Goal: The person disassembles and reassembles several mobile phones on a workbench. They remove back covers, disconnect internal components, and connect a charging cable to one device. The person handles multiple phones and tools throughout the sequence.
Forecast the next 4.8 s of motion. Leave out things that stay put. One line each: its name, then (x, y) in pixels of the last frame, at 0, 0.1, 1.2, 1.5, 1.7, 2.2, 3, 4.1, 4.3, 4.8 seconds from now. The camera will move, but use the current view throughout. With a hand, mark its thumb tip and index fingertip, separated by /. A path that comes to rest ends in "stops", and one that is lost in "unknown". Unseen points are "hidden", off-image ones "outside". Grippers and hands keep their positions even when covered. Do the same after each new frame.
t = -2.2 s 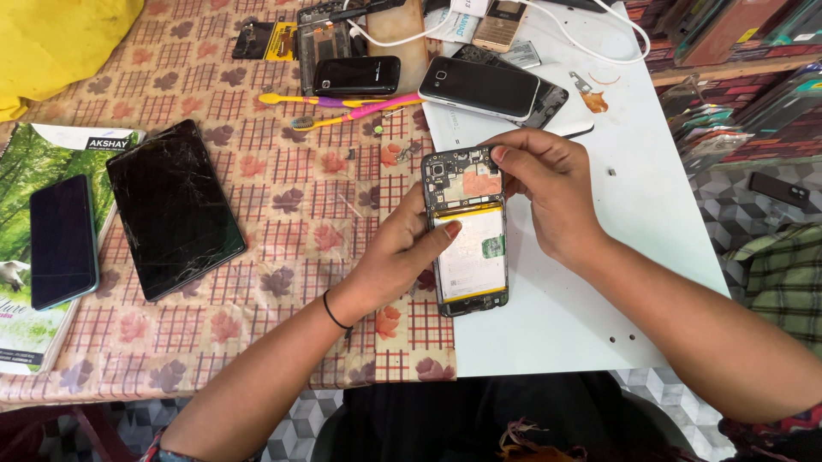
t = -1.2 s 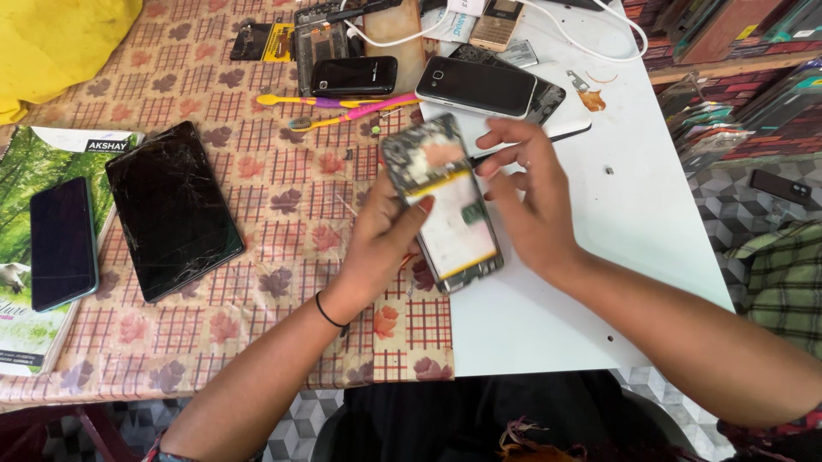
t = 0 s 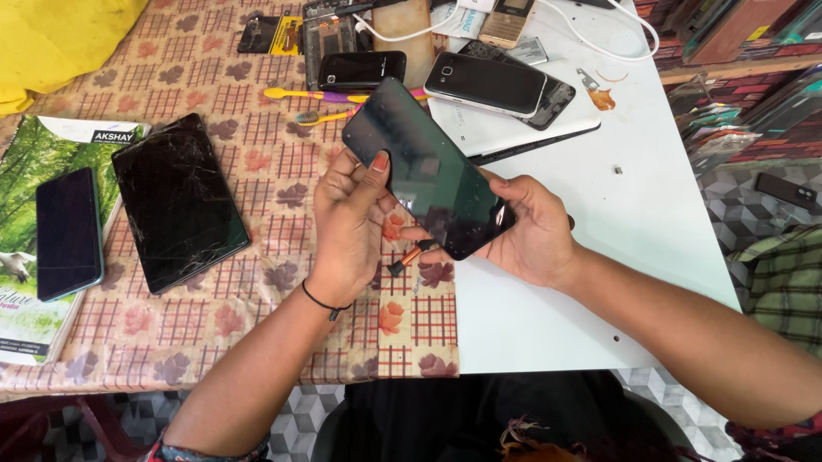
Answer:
OPPO smartphone with open back: (428, 168) (425, 171) (461, 130) (456, 123) (418, 155) (402, 159) (404, 130) (339, 188) (320, 204) (319, 192)
left hand: (381, 158)/(389, 144) (380, 156)/(389, 144) (403, 178)/(396, 132) (439, 213)/(428, 144) (438, 207)/(450, 177) (395, 171)/(412, 162) (341, 210)/(348, 162) outside outside outside
right hand: (494, 182)/(422, 174) (487, 186)/(424, 174) (479, 181)/(475, 134) (486, 184)/(488, 132) (462, 209)/(444, 152) (444, 209)/(417, 163) (443, 178)/(427, 133) (346, 221)/(336, 182) (331, 236)/(318, 194) (333, 228)/(318, 178)

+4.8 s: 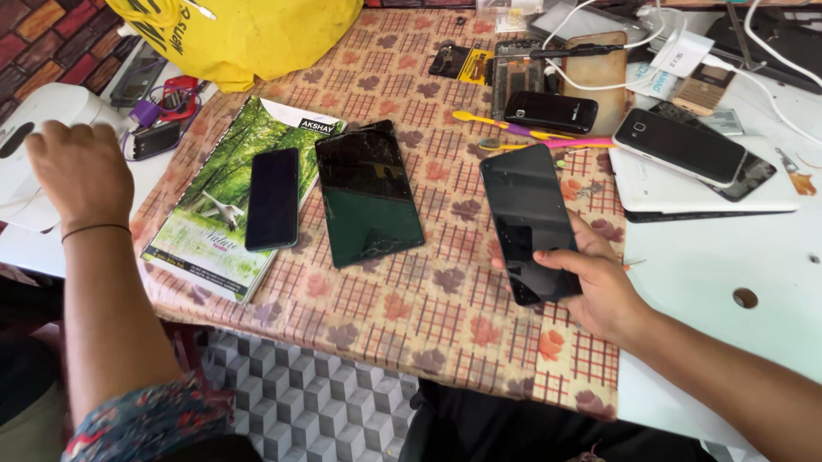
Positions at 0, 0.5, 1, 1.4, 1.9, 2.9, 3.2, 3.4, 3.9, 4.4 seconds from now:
OPPO smartphone with open back: (530, 223) (554, 152) (598, 93) (577, 92) (590, 97) (600, 99) (598, 96) (608, 98) (670, 140) (645, 175)
white charging cable: (26, 198) (292, 158) (381, 143) (375, 142) (370, 142) (345, 132) (336, 130) (353, 140) (378, 153) (383, 169)
left hand: (95, 145)/(101, 153) (442, 183)/(434, 168) (524, 175)/(521, 156) (528, 174)/(520, 154) (532, 171)/(518, 151) (518, 180)/(512, 162) (518, 178)/(511, 163) (518, 179)/(514, 163) (525, 200)/(523, 189) (503, 211)/(512, 201)
right hand: (541, 259)/(527, 210) (555, 166)/(548, 136) (600, 87)/(586, 71) (582, 93)/(555, 72) (592, 94)/(582, 70) (589, 106)/(603, 87) (586, 104)/(601, 87) (593, 107)/(606, 91) (692, 133)/(677, 112) (660, 169)/(639, 137)

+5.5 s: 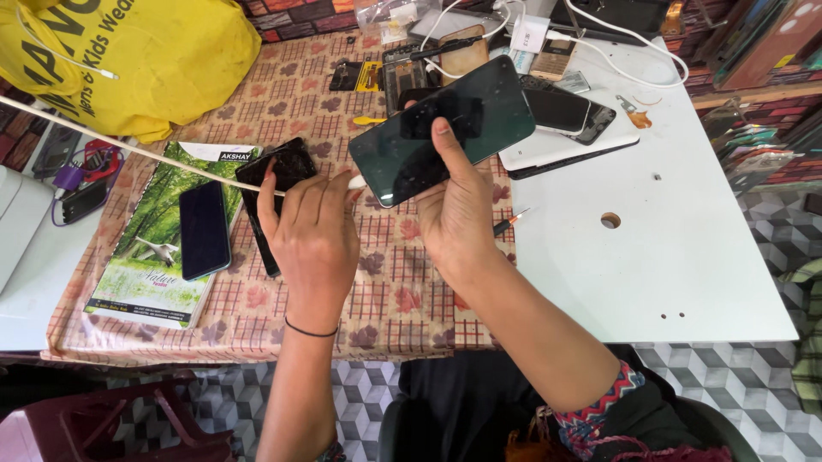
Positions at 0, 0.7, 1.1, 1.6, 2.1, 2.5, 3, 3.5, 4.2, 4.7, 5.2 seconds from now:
OPPO smartphone with open back: (442, 131) (395, 82) (363, 93) (339, 85) (353, 44) (372, 31) (377, 39) (378, 41) (383, 53) (411, 127) (386, 169)
white charging cable: (180, 164) (189, 126) (178, 125) (181, 179) (198, 138) (221, 123) (227, 128) (228, 132) (225, 139) (166, 145) (120, 161)
black and orange screwdriver: (502, 227) (502, 227) (502, 227) (488, 144) (472, 56) outside outside outside (450, 13) (490, 113) (470, 226)
left hand: (353, 187)/(342, 170) (380, 122)/(365, 105) (353, 115)/(345, 106) (327, 75)/(340, 79) outside/(349, 24) outside/(368, 15) outside/(372, 28) outside/(376, 28) (375, 3)/(381, 28) (401, 110)/(401, 124) (388, 151)/(374, 155)
right hand: (440, 123)/(435, 101) (371, 99)/(374, 111) (393, 187)/(399, 124) (493, 184)/(490, 177) outside outside outside outside/(448, 1) outside/(446, 13) (493, 107)/(478, 114) (473, 254)/(439, 205)

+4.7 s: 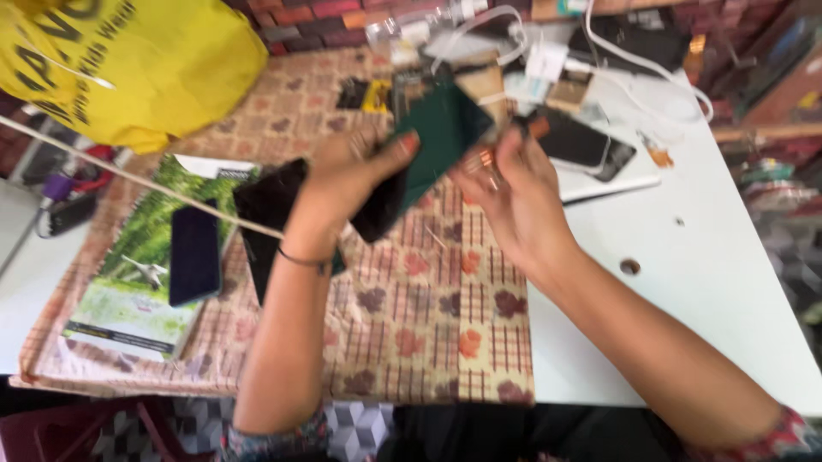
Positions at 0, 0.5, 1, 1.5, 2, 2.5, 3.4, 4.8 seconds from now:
OPPO smartphone with open back: (421, 159) (392, 200) (383, 192) (394, 213) (393, 218) (381, 223) (350, 225) (294, 248)
white charging cable: (154, 187) (63, 190) (96, 207) (118, 215) (115, 207) (119, 219) (99, 237) (63, 248)
black and orange screwdriver: (507, 145) (482, 260) (482, 207) (492, 189) (489, 193) (484, 197) (474, 169) (358, 200)
left hand: (411, 143)/(411, 155) (396, 184)/(380, 185) (388, 178)/(370, 180) (402, 207)/(376, 195) (400, 197)/(374, 173) (294, 278)/(275, 256) (305, 248)/(312, 236) (245, 266)/(252, 252)
right hand: (512, 139)/(493, 144) (489, 293)/(450, 239) (483, 220)/(486, 201) (462, 203)/(481, 192) (459, 211)/(478, 197) (451, 214)/(472, 204) (438, 193)/(452, 174) (349, 240)/(355, 215)

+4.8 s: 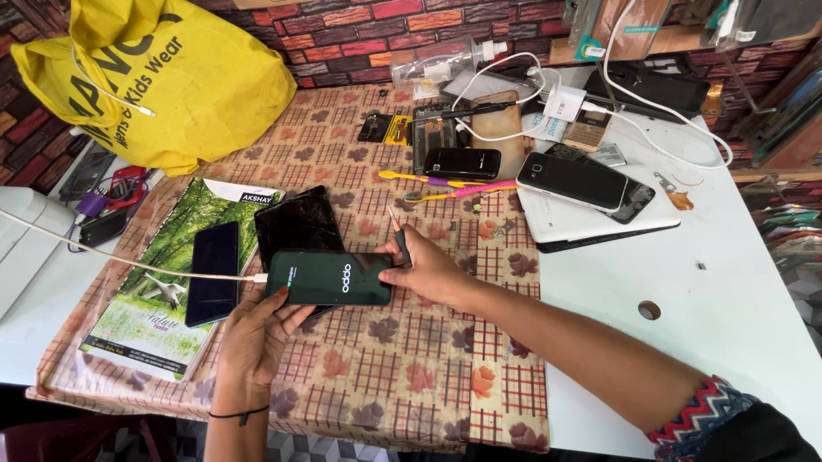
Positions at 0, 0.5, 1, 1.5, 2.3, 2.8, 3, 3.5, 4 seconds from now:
white charging cable: (135, 264) (132, 268) (129, 270) (127, 273) (126, 270) (194, 281) stops
black and orange screwdriver: (401, 241) (392, 249) (389, 257) (389, 259) (388, 261) (430, 231) (447, 220) (442, 217) (431, 213)
left hand: (281, 290)/(289, 277) (276, 290)/(281, 276) (278, 294)/(286, 282) (263, 305)/(269, 301) (257, 329)/(250, 306) (373, 351)/(358, 332) (445, 348)/(443, 316) (451, 341)/(438, 308) (453, 340)/(442, 303)
right hand: (382, 275)/(389, 251) (370, 293)/(381, 246) (372, 300)/(385, 253) (372, 303)/(387, 259) (367, 305)/(386, 255) (405, 241)/(416, 235) (425, 228)/(436, 225) (421, 226)/(432, 224) (414, 236)/(413, 203)

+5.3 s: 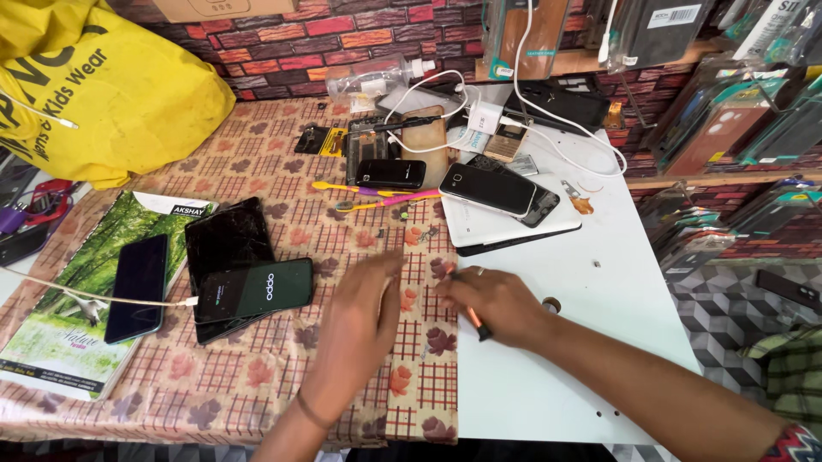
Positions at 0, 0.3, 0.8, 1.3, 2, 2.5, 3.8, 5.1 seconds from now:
black and orange screwdriver: (470, 312) (495, 255) (516, 188) (542, 183) (553, 184) (508, 163) (516, 146) (530, 124)
black phone with silver rim: (488, 189) (488, 189) (481, 186) (505, 174) (519, 160) (500, 170) stops
dark gray dismantled phone: (537, 203) (537, 203) (537, 203) (537, 203) (537, 203) (477, 178) (480, 165) (495, 162)
small glossy black phone: (390, 173) (390, 173) (390, 173) (390, 173) (390, 173) (390, 173) (374, 177) (371, 176)
thin wooden toothpick: (383, 298) (419, 245) hidden hidden hidden hidden hidden hidden
left hand: (392, 287)/(398, 262) (427, 234)/(428, 219) (442, 255)/(443, 251) (442, 263)/(447, 255) (441, 262)/(446, 256) (442, 262)/(446, 255) (444, 259)/(447, 252) (435, 254)/(439, 247)
right hand: (454, 303)/(443, 289) (471, 260)/(473, 249) (485, 219)/(511, 184) (508, 207)/(541, 178) (518, 194)/(553, 181) (476, 206)/(503, 176) (469, 170)/(504, 154) (500, 190)/(516, 147)

